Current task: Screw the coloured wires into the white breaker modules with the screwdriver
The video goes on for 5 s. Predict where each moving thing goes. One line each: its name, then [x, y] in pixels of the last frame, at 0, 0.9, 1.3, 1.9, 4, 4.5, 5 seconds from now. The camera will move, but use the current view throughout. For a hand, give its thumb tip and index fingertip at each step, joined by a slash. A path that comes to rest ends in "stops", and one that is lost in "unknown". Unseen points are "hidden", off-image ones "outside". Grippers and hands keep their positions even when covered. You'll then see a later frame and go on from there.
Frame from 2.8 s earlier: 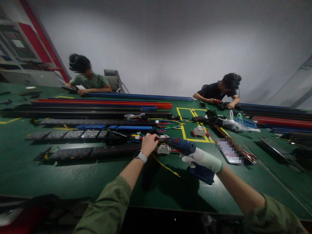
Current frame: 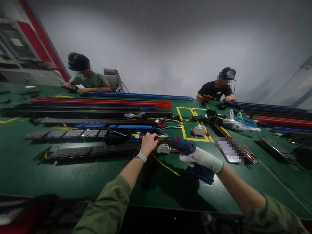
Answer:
blue cordless screwdriver: [189, 150] [188, 149] [189, 150] [189, 150] hidden [226, 145] [226, 145]

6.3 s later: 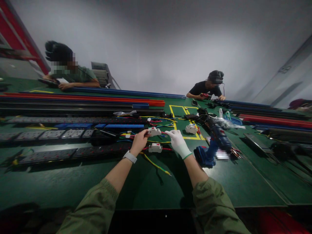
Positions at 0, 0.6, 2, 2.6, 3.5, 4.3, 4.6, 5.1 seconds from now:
blue cordless screwdriver: [215, 142] [215, 142] [203, 148] [194, 155] stops
white breaker module: [154, 132] [156, 138] stops
short red wire: [165, 133] [164, 139] [166, 140] hidden hidden hidden hidden hidden
right hand: [174, 137]/[165, 132] [171, 140]/[164, 138] [195, 147]/[192, 143] [182, 158]/[183, 154] [182, 157]/[182, 154] [183, 158]/[182, 155] [183, 159]/[187, 159] [182, 158]/[184, 157]

